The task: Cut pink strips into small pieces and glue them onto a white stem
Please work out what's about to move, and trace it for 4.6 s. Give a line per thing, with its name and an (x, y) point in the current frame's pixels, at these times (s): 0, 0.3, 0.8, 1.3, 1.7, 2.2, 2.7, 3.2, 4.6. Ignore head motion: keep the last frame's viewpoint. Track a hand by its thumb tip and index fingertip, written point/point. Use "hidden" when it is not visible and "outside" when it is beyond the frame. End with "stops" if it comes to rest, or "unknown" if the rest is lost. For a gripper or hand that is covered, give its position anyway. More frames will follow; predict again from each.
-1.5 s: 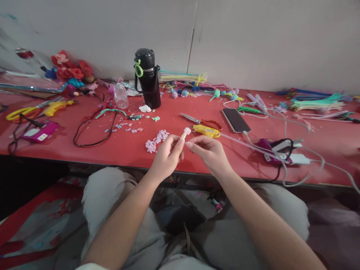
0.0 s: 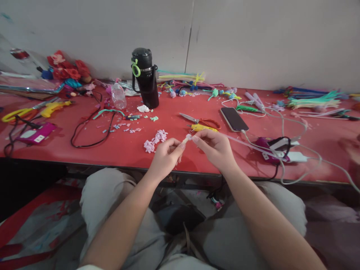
white stem with pink flower tip: (187, 140) (187, 139) (188, 140) (188, 141) (189, 141) (189, 142) (189, 140) (169, 139) (170, 139)
yellow hot glue gun: (204, 129) (204, 129) (204, 129) (204, 129) (204, 129) (204, 129) (204, 129) (204, 129) (204, 145)
left hand: (201, 140)/(197, 149) (202, 141)/(197, 150) (203, 142)/(198, 150) (204, 143)/(200, 151) (203, 143)/(199, 150) (203, 144)/(200, 149) (201, 142)/(199, 150) (182, 139)/(178, 147) (186, 138)/(183, 144)
right hand: (208, 134)/(209, 138) (208, 135)/(209, 138) (209, 133)/(210, 136) (208, 136)/(208, 137) (209, 136)/(208, 136) (207, 137)/(207, 138) (210, 135)/(208, 136) (218, 137)/(224, 144) (211, 147)/(212, 149)

